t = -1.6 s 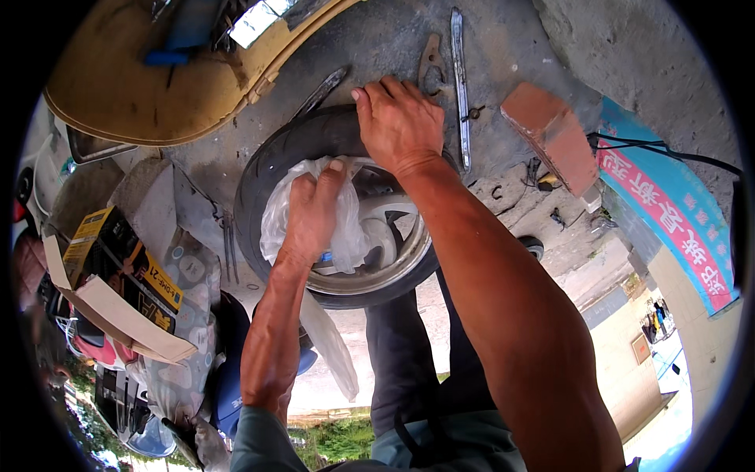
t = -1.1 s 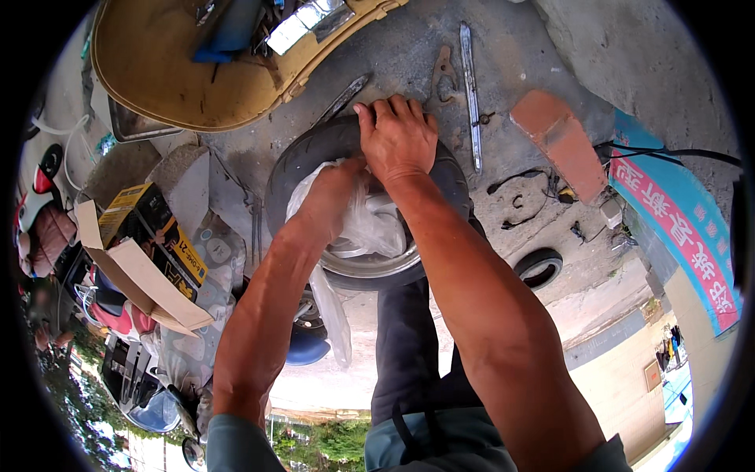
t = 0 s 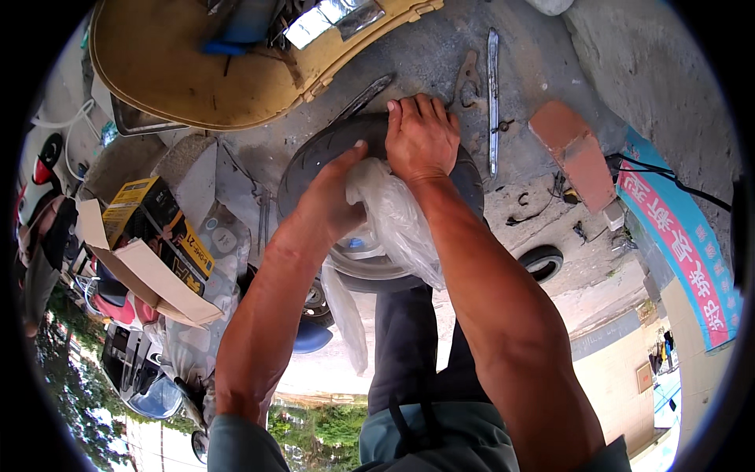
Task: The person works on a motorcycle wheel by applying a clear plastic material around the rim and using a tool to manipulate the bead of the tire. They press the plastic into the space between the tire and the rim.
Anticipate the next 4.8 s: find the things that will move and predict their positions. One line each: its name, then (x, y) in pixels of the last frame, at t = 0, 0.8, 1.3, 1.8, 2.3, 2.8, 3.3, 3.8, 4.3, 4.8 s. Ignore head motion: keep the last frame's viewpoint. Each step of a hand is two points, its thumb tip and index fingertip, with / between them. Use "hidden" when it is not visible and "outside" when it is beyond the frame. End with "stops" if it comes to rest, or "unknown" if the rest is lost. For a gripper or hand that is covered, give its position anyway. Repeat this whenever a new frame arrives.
motorcycle wheel with black tire: (380, 203) (376, 205) (378, 207) (377, 207) (374, 205) (373, 198) (383, 189) (389, 161) stops
clear plastic sheet: (387, 215) (367, 225) (376, 222) (377, 226) (362, 203) (369, 183) (368, 179) (368, 141) (370, 142) (364, 153)
left hand: (363, 151)/(374, 160) (368, 162)/(369, 167) (368, 165)/(365, 173) (360, 167)/(357, 178) (342, 251)/(294, 214) (333, 267)/(318, 265) (329, 241)/(331, 250) (344, 232)/(353, 239) (345, 231)/(353, 242) (353, 245)/(343, 213)
right hand: (391, 103)/(401, 109) (374, 95)/(389, 104) (378, 95)/(393, 106) (378, 97)/(390, 108) (379, 93)/(396, 100) (369, 84)/(390, 81) (382, 154)/(403, 91) (452, 85)/(456, 60) (523, 150)/(518, 130) (514, 151)/(508, 128)

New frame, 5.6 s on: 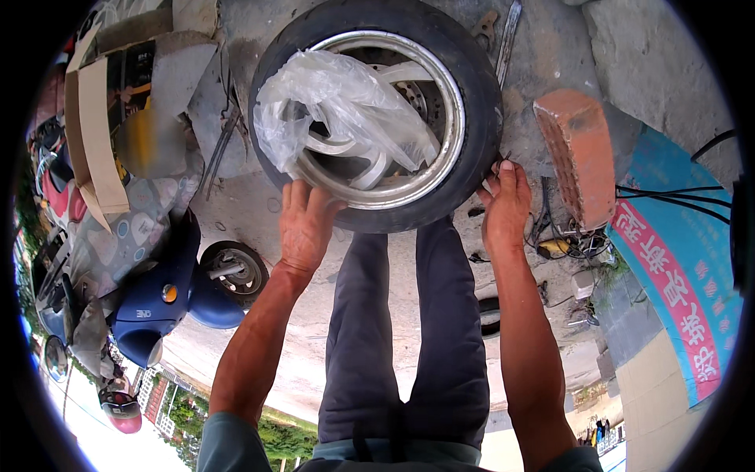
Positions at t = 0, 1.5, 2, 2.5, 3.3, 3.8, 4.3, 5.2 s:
motorcycle wheel with black tire: (375, 116) (374, 95) (373, 97) (378, 91) stops
clear plastic sheet: (336, 104) (340, 82) (330, 84) (335, 78) stops
left hand: (341, 204)/(330, 192) (371, 172)/(355, 166) (378, 178)/(365, 166) (401, 156)/(396, 152) (410, 154)/(396, 160) (407, 152)/(390, 166) (405, 150)/(394, 153) (403, 141)/(404, 151)
right hand: (509, 157)/(495, 156) (428, 142)/(424, 147) (430, 138)/(424, 143) (419, 149)/(411, 154) (416, 145)/(406, 156) (411, 147)/(399, 165) (416, 147)/(401, 163) (472, 149)/(479, 133)

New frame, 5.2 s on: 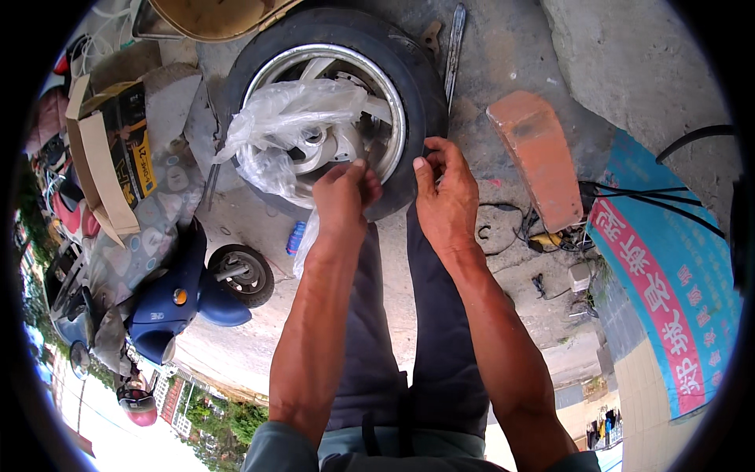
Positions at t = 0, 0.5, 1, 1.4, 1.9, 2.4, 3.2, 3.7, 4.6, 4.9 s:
right hand: (422, 163)/(430, 147) (393, 178)/(400, 183) (362, 172)/(365, 180) (360, 169)/(352, 182) (355, 170)/(352, 176) (358, 167)/(359, 181) (356, 168)/(353, 175) (357, 167)/(350, 168) (351, 173)/(351, 181) (354, 172)/(353, 184)

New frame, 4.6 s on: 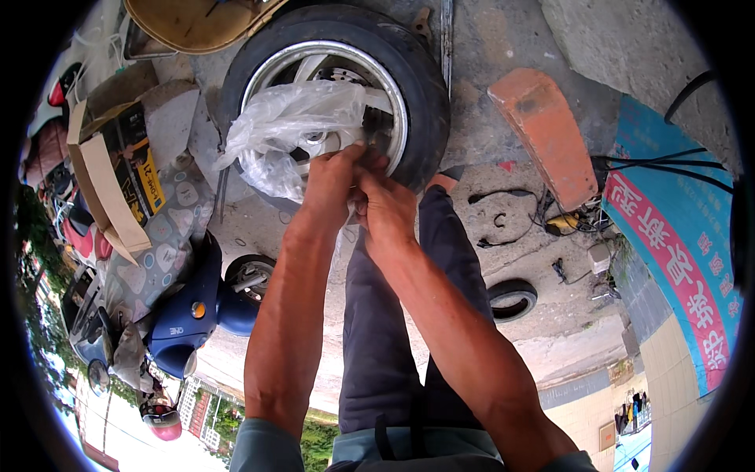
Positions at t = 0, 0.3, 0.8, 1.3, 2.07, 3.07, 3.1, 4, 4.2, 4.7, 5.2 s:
motorcycle wheel with black tire: (335, 112) (335, 112) (335, 112) (335, 112) (320, 117) (338, 122) (337, 122) (306, 125) stops
clear plastic sheet: (287, 120) (287, 120) (287, 120) (287, 120) (296, 147) (272, 178) (271, 179) (278, 155) (281, 161) (308, 218) (320, 222)
left hand: (358, 143)/(372, 152) (363, 144)/(372, 153) (372, 150)/(376, 152) (428, 108)/(420, 105) (293, 139)/(274, 96) (273, 161)/(268, 166) (273, 161)/(268, 166) (295, 163)/(284, 165) (296, 171)/(284, 173) (296, 160)/(293, 163) (300, 158)/(298, 161)
right hand: (356, 167)/(357, 176) (359, 166)/(359, 178) (402, 181)/(402, 190) (455, 120)/(452, 125) (400, 86)/(427, 48) (229, 131)/(243, 112) (232, 134)/(246, 114) (245, 126)/(254, 115) (244, 128)/(254, 116) (243, 130)/(255, 115) (254, 147)/(266, 130)

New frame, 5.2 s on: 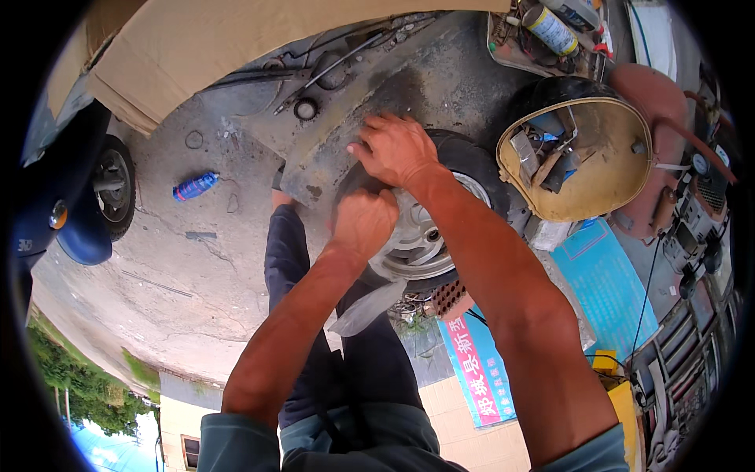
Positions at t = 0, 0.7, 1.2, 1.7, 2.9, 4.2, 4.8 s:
motorcycle wheel with black tire: (421, 214) (418, 209) (425, 213) (446, 241) (423, 227) (421, 226) (409, 231)
clear plastic sheet: (380, 283) (398, 245) (382, 242) (378, 249) (374, 285) (376, 299) (378, 296)
left hand: (380, 211)/(378, 213) (378, 221)/(376, 222) (380, 210)/(368, 206) (365, 234)/(373, 207) (400, 260)/(390, 253) (398, 266)/(392, 256) (408, 258)/(393, 257)
right hand: (354, 148)/(368, 141) (355, 150)/(370, 148) (348, 140)/(366, 139) (451, 259)/(458, 256) (443, 250)/(431, 244) (443, 241)/(432, 240) (457, 221)/(447, 221)

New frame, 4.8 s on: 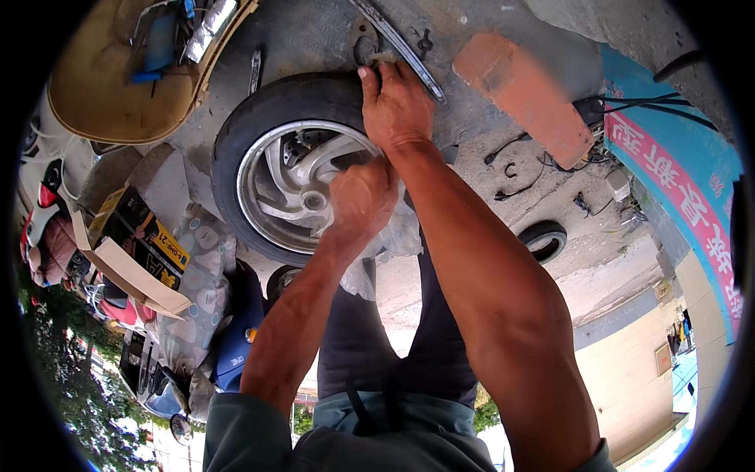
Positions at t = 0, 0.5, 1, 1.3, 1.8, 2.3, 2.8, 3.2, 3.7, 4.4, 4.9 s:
motorcycle wheel with black tire: (314, 171) (305, 173) (314, 173) (313, 174) (311, 172) (309, 176) (316, 177) (314, 171) (323, 166) (322, 138) (320, 136)
clear plastic sheet: (393, 236) (404, 232) (415, 233) (417, 235) (422, 235) (426, 233) (420, 225) (379, 204) (391, 199) (373, 144) (363, 148)
left hand: (392, 161)/(383, 176) (411, 173)/(397, 187) (399, 157)/(386, 173) (399, 154)/(392, 178) (406, 155)/(400, 182) (407, 158)/(402, 181) (403, 177)/(383, 181) (365, 202)/(361, 204) (376, 245)/(360, 217) (392, 205)/(377, 190) (369, 199)/(365, 185)
right hand: (363, 71)/(376, 76) (377, 72)/(384, 76) (377, 66)/(384, 67) (372, 69)/(379, 69) (376, 72)/(384, 74) (372, 73)/(381, 75) (363, 70)/(372, 75) (367, 76)/(379, 74) (400, 215)/(413, 187) (424, 143)/(425, 132) (410, 147)/(429, 129)

